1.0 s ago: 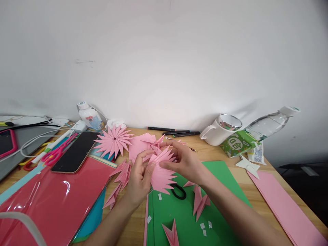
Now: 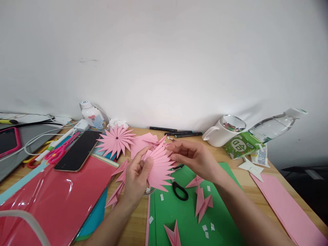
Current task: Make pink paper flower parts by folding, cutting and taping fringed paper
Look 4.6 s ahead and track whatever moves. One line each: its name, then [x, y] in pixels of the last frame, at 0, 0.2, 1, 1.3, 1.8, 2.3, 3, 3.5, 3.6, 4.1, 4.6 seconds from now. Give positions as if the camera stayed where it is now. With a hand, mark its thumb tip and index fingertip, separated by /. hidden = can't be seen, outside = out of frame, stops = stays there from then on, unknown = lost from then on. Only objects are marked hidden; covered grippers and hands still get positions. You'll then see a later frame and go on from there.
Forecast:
pink pleated paper fan: [158, 168] [158, 168] [160, 168] [160, 168] [157, 161] [145, 157] [148, 159] [148, 160] [148, 161] stops
left hand: [153, 156]/[151, 148] [152, 157]/[152, 147] [154, 170]/[158, 165] [154, 172]/[161, 168] [148, 164]/[152, 162] [137, 156]/[138, 152] [140, 159]/[142, 155] [140, 159]/[143, 155] [140, 160]/[143, 156] [140, 159]/[141, 155] [145, 152]/[142, 150]
right hand: [171, 156]/[169, 152] [169, 157]/[165, 151] [168, 163]/[166, 170] [169, 163]/[168, 171] [175, 150]/[173, 150] [168, 166]/[167, 169] [165, 169]/[163, 169] [164, 169]/[163, 170] [164, 168]/[163, 170] [163, 165]/[164, 167] [161, 173]/[164, 174]

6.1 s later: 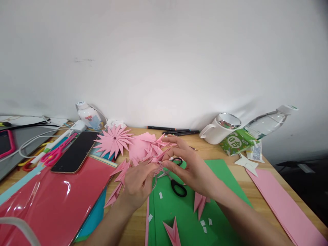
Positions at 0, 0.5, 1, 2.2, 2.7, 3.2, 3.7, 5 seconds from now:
pink pleated paper fan: [157, 160] [157, 160] [157, 160] [159, 160] [169, 172] [169, 172] [168, 172] [161, 161]
left hand: [150, 167]/[160, 168] [152, 168]/[158, 168] [152, 167]/[158, 167] [154, 169]/[161, 166] [162, 175]/[170, 177] [163, 173]/[169, 175] [163, 175]/[168, 177] [151, 169]/[157, 170]
right hand: [163, 161]/[164, 166] [164, 159]/[164, 165] [163, 158]/[162, 164] [169, 159]/[162, 162] [170, 166]/[170, 170] [171, 166]/[170, 172] [174, 171]/[170, 174] [167, 164]/[158, 167]

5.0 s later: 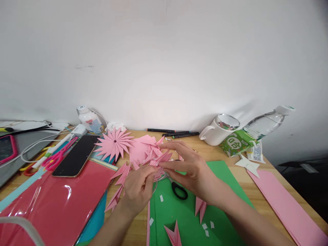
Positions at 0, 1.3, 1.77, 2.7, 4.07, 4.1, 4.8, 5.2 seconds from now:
left hand: [151, 171]/[158, 172] [153, 173]/[159, 173] [153, 173]/[160, 175] [154, 174]/[161, 176] [156, 175]/[163, 175] [156, 175]/[163, 175] [157, 177]/[166, 175] [159, 177]/[166, 176]
right hand: [166, 166]/[158, 170] [167, 166]/[161, 171] [168, 170]/[161, 173] [166, 172]/[157, 165] [168, 174]/[160, 165] [168, 174]/[159, 165] [166, 164]/[167, 169] [167, 166]/[166, 170]

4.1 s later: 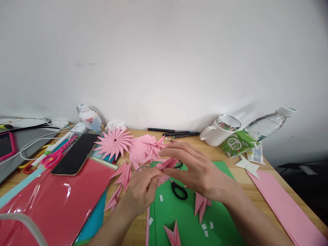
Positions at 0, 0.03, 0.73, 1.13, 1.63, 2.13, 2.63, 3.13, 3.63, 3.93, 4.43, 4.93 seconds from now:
left hand: [157, 175]/[163, 175] [157, 175]/[163, 175] [157, 176]/[166, 175] [159, 177]/[167, 176] [158, 176]/[166, 173] [157, 176]/[166, 170] [157, 176]/[166, 170] [156, 174]/[163, 170] [156, 175]/[163, 169] [155, 176]/[163, 169] [152, 165]/[155, 166] [154, 164]/[154, 159]
right hand: [169, 174]/[161, 165] [168, 174]/[160, 165] [167, 163]/[168, 169] [167, 166]/[167, 169] [167, 165]/[168, 170] [165, 164]/[164, 170] [167, 165]/[165, 170] [173, 160]/[173, 165] [165, 166]/[163, 170] [166, 166]/[165, 171] outside [164, 159]/[158, 150]

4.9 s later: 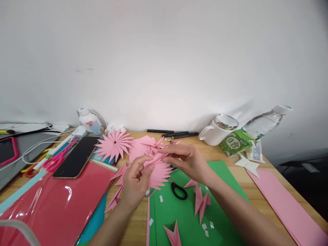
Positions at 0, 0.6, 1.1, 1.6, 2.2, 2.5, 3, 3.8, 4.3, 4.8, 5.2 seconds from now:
pink pleated paper fan: [158, 170] [160, 172] [160, 172] [160, 169] [160, 169] [160, 169] [160, 171] [165, 157] [164, 155] [157, 161] [158, 159]
right hand: [162, 160]/[156, 152] [160, 165]/[161, 159] [155, 167]/[160, 160] [155, 163]/[160, 154] [156, 160]/[156, 150] [156, 161]/[154, 148] [159, 157]/[157, 149] [167, 166]/[168, 164] [169, 164]/[168, 153] [156, 175]/[166, 169] [160, 172]/[170, 165]

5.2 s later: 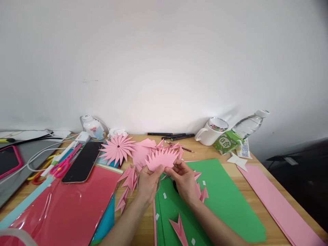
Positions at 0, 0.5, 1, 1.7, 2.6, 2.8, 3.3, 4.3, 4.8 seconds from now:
pink pleated paper fan: [161, 160] [156, 162] [150, 162] [124, 153] [116, 152] [113, 152] [97, 150] [118, 151] [150, 159]
folded pink paper petal: [204, 195] [204, 195] [204, 195] [204, 201] hidden hidden hidden hidden hidden
folded pink paper petal: [131, 180] [131, 180] [131, 180] [131, 180] [131, 180] [131, 180] [131, 180] [153, 163] hidden
folded pink paper petal: [126, 174] [126, 174] [126, 174] [126, 174] [126, 174] [126, 174] [126, 174] [149, 159] hidden
left hand: [166, 166]/[163, 162] [164, 167]/[156, 160] [160, 166]/[152, 156] [139, 154]/[136, 155] [131, 152]/[126, 151] [126, 151]/[122, 151] [109, 150]/[106, 149] [135, 152]/[130, 148] [160, 163]/[155, 155]
right hand: [165, 171]/[172, 165] [165, 172]/[169, 165] [168, 170]/[173, 164] [200, 194]/[189, 175] [172, 171]/[171, 153] [172, 230]/[165, 200] [150, 194]/[143, 175] [155, 153]/[153, 155] [161, 164]/[159, 162]

